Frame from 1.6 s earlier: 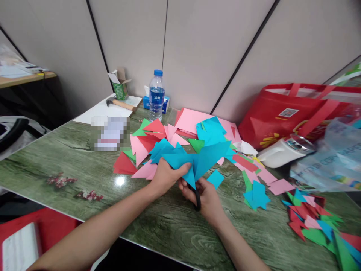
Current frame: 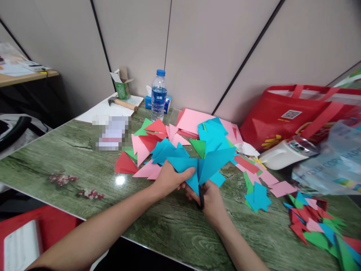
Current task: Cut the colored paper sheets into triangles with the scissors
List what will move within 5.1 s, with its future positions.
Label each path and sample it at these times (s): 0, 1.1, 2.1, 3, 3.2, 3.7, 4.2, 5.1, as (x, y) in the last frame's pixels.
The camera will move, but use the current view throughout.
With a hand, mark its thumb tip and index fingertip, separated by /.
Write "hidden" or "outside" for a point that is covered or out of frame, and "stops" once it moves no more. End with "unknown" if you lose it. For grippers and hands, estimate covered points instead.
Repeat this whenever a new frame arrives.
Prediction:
black-handled scissors: (201, 192) (192, 203) (213, 180) (213, 178) (219, 178) (202, 182) stops
large jagged blue paper sheet: (210, 163) (219, 144) stops
pointed blue paper piece: hidden (183, 153) (197, 156) (193, 164) (196, 164) (185, 147) (192, 153) (193, 154)
left hand: (195, 170)/(186, 177) (183, 150)/(176, 157) (201, 176)/(199, 165) (190, 158)/(177, 170) (198, 166)/(194, 171) (183, 148)/(182, 160) (193, 163)/(186, 167) (193, 164)/(183, 169)
right hand: (181, 187)/(190, 189) (183, 214)/(182, 204) (203, 174)/(203, 174) (197, 175)/(203, 172) (204, 172)/(211, 169) (190, 188)/(191, 178) (192, 191)/(190, 181) (192, 192)/(190, 181)

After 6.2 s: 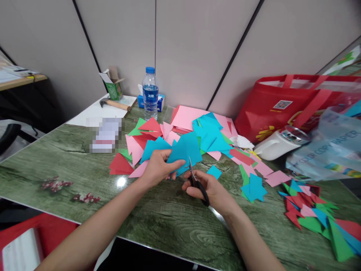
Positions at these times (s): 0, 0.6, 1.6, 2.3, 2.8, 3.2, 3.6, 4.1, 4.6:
pointed blue paper piece: (186, 151) (185, 151) (185, 151) (184, 152) (187, 154) (186, 154) (186, 154) (187, 154) (189, 160)
left hand: (186, 162)/(177, 167) (186, 161)/(176, 166) (186, 161)/(176, 166) (181, 151)/(178, 166) (186, 157)/(183, 168) (186, 157)/(181, 168) (185, 157)/(182, 168) (185, 157)/(183, 168) (190, 161)/(186, 175)

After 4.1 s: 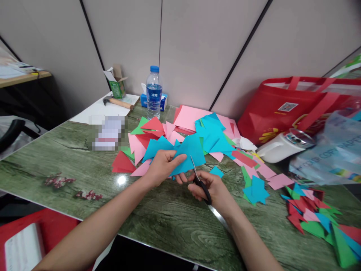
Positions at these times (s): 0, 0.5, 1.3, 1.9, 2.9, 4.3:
pointed blue paper piece: (190, 154) (192, 160) (192, 160) (192, 160) (188, 168) (188, 169)
left hand: (188, 157)/(185, 168) (193, 161)/(189, 175) (192, 161)/(189, 174) (193, 162)/(189, 174) (189, 158)/(176, 169) (189, 157)/(175, 168)

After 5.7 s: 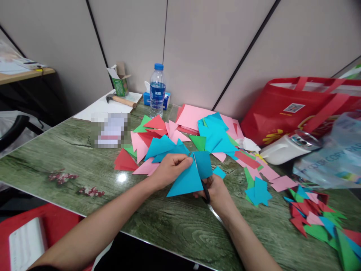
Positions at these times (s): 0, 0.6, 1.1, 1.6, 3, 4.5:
black-handled scissors: (204, 187) (204, 187) (242, 172) (199, 173) (243, 148) (197, 179)
large jagged blue paper sheet: (218, 140) (218, 140) (218, 140) (218, 140) (224, 138) (190, 142)
pointed blue paper piece: (190, 177) (188, 181) (170, 151) (167, 141) (175, 147) hidden
left hand: (195, 159)/(179, 168) (197, 161)/(179, 169) (166, 136)/(167, 146) (173, 144)/(161, 124) (189, 177)/(194, 162) (187, 149)/(181, 154)
right hand: (189, 189)/(197, 180) (189, 187)/(197, 181) (249, 161)/(244, 163) (196, 176)/(195, 168) (238, 140)/(247, 142) (185, 187)/(186, 175)

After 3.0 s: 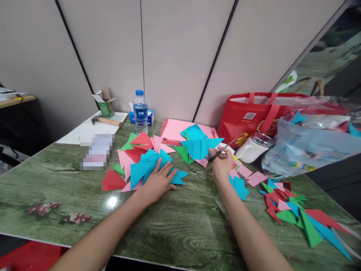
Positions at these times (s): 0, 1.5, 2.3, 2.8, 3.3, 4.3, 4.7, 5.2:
black-handled scissors: (218, 154) (181, 187) stops
large jagged blue paper sheet: (200, 148) (172, 154) (168, 160) stops
left hand: (177, 187)/(180, 173) (170, 161)/(165, 166) (175, 169)/(172, 172) (175, 168)/(172, 170) (176, 169)/(172, 171) (175, 169)/(173, 172) (175, 169)/(173, 174) (176, 171)/(174, 177)
right hand: (213, 148)/(220, 148) (171, 196)/(172, 185) (171, 196)/(170, 188) (170, 198)/(171, 190) stops

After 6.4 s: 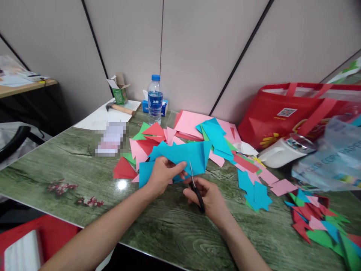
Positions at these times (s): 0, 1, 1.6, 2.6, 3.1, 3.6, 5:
black-handled scissors: (195, 187) (195, 187) (196, 186) (193, 189) (197, 195) (192, 192) (197, 191)
large jagged blue paper sheet: (185, 156) (187, 158) (189, 160) (185, 159) (181, 158) (182, 159) (191, 165)
left hand: (188, 163)/(185, 172) (190, 166)/(187, 173) (192, 169)/(189, 176) (184, 157)/(178, 166) (182, 155)/(177, 162) (184, 156)/(178, 163) (190, 165)/(184, 178)
right hand: (181, 193)/(186, 187) (181, 194)/(187, 184) (181, 194)/(189, 187) (180, 195)/(189, 188) (191, 205)/(181, 176) (183, 199)/(180, 184) (181, 189)/(183, 188)

